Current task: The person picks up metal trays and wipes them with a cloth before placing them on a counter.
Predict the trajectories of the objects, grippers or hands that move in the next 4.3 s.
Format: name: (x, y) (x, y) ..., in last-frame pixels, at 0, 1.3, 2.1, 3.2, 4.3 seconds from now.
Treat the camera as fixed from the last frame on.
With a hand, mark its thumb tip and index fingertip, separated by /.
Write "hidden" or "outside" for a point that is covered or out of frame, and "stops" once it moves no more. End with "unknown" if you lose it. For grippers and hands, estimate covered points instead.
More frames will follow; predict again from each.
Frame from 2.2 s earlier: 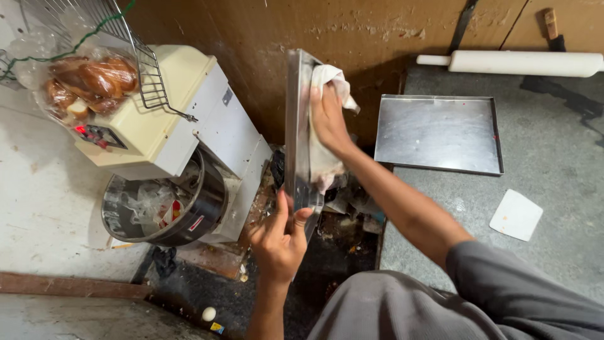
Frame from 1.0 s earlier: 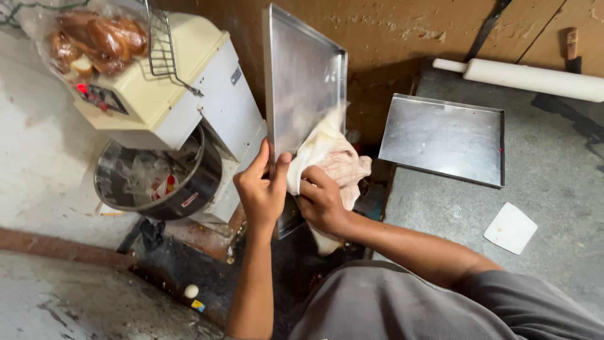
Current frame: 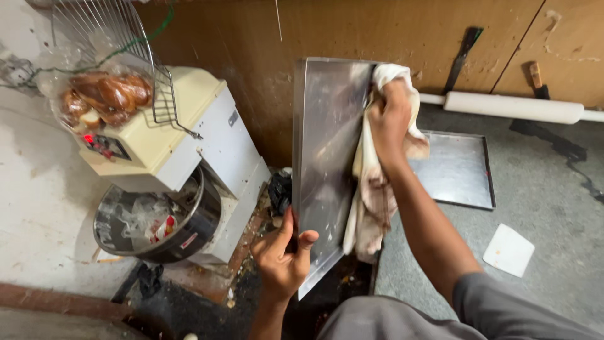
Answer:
rectangular metal tray: (330, 165) (269, 152) (270, 152) (280, 157) (292, 177)
stained white cloth: (379, 161) (294, 262) (313, 203) (319, 169) (326, 161)
left hand: (312, 229)/(294, 202) (258, 174)/(237, 162) (266, 184)/(240, 168) (284, 214)/(257, 195) (296, 219)/(275, 201)
right hand: (375, 100)/(376, 95) (292, 255)/(286, 251) (306, 231)/(298, 227) (297, 162)/(286, 160) (307, 160)/(318, 157)

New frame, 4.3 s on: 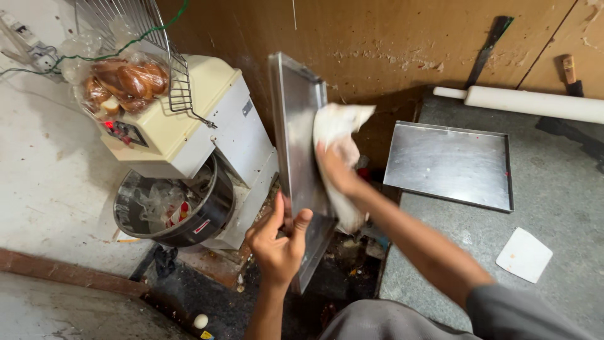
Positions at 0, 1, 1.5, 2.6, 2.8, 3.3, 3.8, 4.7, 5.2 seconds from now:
rectangular metal tray: (304, 165) (309, 173) (275, 158) (256, 165) (255, 167) (266, 158) (315, 174) (290, 169) (292, 183)
stained white cloth: (340, 151) (323, 132) (310, 226) (290, 239) (298, 233) (307, 195) (368, 153) (309, 224) (333, 139)
left hand: (305, 209)/(285, 189) (279, 192)/(275, 180) (248, 168)/(242, 155) (250, 180)/(228, 159) (246, 185)/(229, 164) (266, 197)/(246, 177) (301, 223)/(282, 195) (261, 172)/(258, 162) (286, 205)/(277, 191)
right hand: (320, 150)/(332, 147) (277, 187)/(277, 177) (287, 277)/(290, 261) (295, 219)/(291, 224) (294, 240)/(290, 218) (287, 191)/(283, 184) (341, 123)/(334, 117) (313, 255)/(303, 251) (325, 157)/(325, 152)

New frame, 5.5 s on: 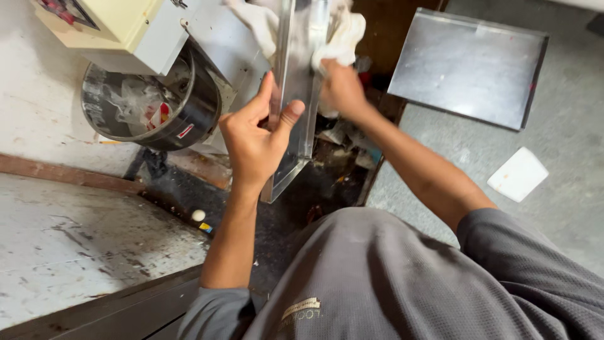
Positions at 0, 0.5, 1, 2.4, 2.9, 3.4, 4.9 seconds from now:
rectangular metal tray: (297, 80) (329, 69) (342, 74) (351, 93) (359, 109) (453, 143) outside
stained white cloth: (340, 42) (316, 197) (338, 171) (328, 189) (365, 150) (440, 204) (445, 205)
left hand: (301, 100)/(270, 71) (311, 93)/(281, 67) (310, 113)/(281, 82) (308, 136)/(291, 114) (315, 142)/(298, 122) (418, 191)/(448, 174) (590, 202)/(594, 198)
right hand: (328, 80)/(322, 63) (306, 160)/(301, 159) (335, 127)/(332, 129) (318, 149)/(305, 142) (350, 157)/(341, 134) (497, 151)/(481, 142) (473, 242)/(460, 238)

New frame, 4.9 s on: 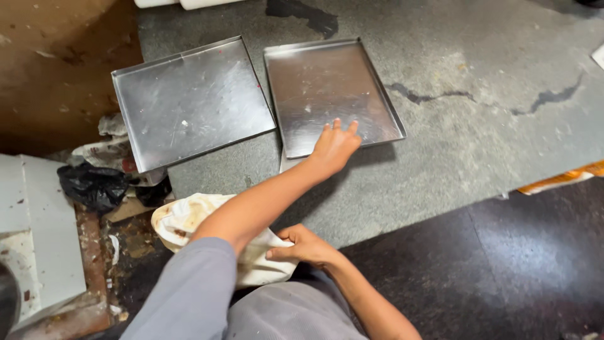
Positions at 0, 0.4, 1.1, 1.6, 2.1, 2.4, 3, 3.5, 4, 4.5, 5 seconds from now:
rectangular metal tray: (330, 94) (345, 88) stops
rectangular metal tray: (193, 102) (193, 102) (193, 102) (193, 102) (193, 102) (193, 102) (193, 102) (251, 101) (98, 200) outside outside
stained white cloth: (231, 241) (243, 247) (224, 223) (155, 235) (134, 238) (158, 262) (252, 247) (289, 263) (250, 173) (114, 276) (107, 266)
left hand: (348, 146)/(349, 140) (295, 119)/(282, 113) (230, 246)/(211, 213) (118, 241)/(156, 213) (41, 209)/(99, 197) (146, 214)/(147, 198) (228, 173)/(229, 178) (199, 110)/(204, 114) (75, 224)/(44, 194) outside outside
right hand: (269, 257)/(268, 253) (279, 245)/(271, 241) (234, 207)/(231, 191) (173, 205)/(194, 176) (171, 233)/(168, 230) (153, 240)/(146, 213) (276, 231)/(279, 214) (309, 239)/(312, 215) (233, 148)/(216, 124) (133, 285)/(93, 280) (109, 260)/(54, 253)

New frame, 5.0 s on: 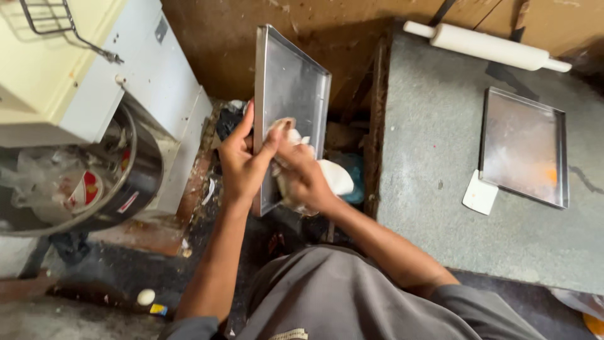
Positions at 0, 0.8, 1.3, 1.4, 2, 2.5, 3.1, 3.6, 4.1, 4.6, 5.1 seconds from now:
rectangular metal tray: (291, 113) (309, 137) (290, 102) (278, 96) (281, 104) (298, 106) (319, 107) (279, 107) (315, 100) (309, 87) (337, 116)
stained white cloth: (304, 165) (338, 99) (349, 132) (334, 168) (328, 178) (340, 127) (347, 131) (303, 207) (302, 166) (334, 147) (347, 139)
left hand: (279, 130)/(257, 99) (316, 140)/(290, 108) (287, 117)/(257, 85) (275, 106)/(240, 77) (270, 105)/(240, 82) (290, 127)/(265, 98) (303, 131)/(274, 100) (282, 120)/(256, 96) (261, 129)/(240, 99) (267, 120)/(245, 87) (307, 149)/(286, 119)
right hand: (299, 163)/(287, 132) (347, 82)/(331, 47) (339, 107)/(325, 88) (321, 132)/(306, 115) (305, 160)/(286, 148) (337, 74)/(339, 41) (345, 95)/(348, 68) (289, 188)/(278, 176) (285, 118)/(277, 102) (334, 110)/(333, 98) (351, 96)/(354, 84)

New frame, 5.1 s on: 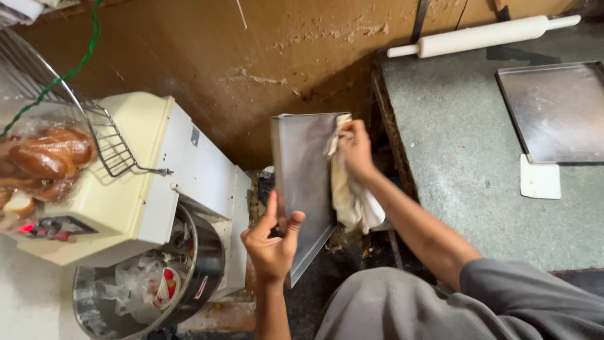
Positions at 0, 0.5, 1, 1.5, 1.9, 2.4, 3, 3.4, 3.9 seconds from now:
rectangular metal tray: (307, 184) (294, 182) (290, 183) (284, 164) (282, 164) (280, 163) (248, 184) (282, 194) (380, 126)
stained white cloth: (351, 179) (315, 177) (352, 166) (348, 149) (359, 152) (335, 228) (345, 215) (345, 257) (461, 252)
left hand: (302, 212)/(278, 190) (300, 201)/(282, 185) (266, 215)/(248, 204) (263, 206)/(237, 191) (258, 205)/(233, 186) (266, 189)/(243, 179) (244, 196)/(224, 193) (283, 202)/(265, 195) (346, 127)/(343, 124)
right hand: (341, 141)/(340, 130) (313, 144)/(321, 127) (341, 117)/(334, 97) (354, 104)/(350, 102) (340, 114)/(342, 118) (327, 180)/(320, 185) (325, 191)/(324, 185) (330, 231)/(321, 214) (503, 219)/(488, 207)

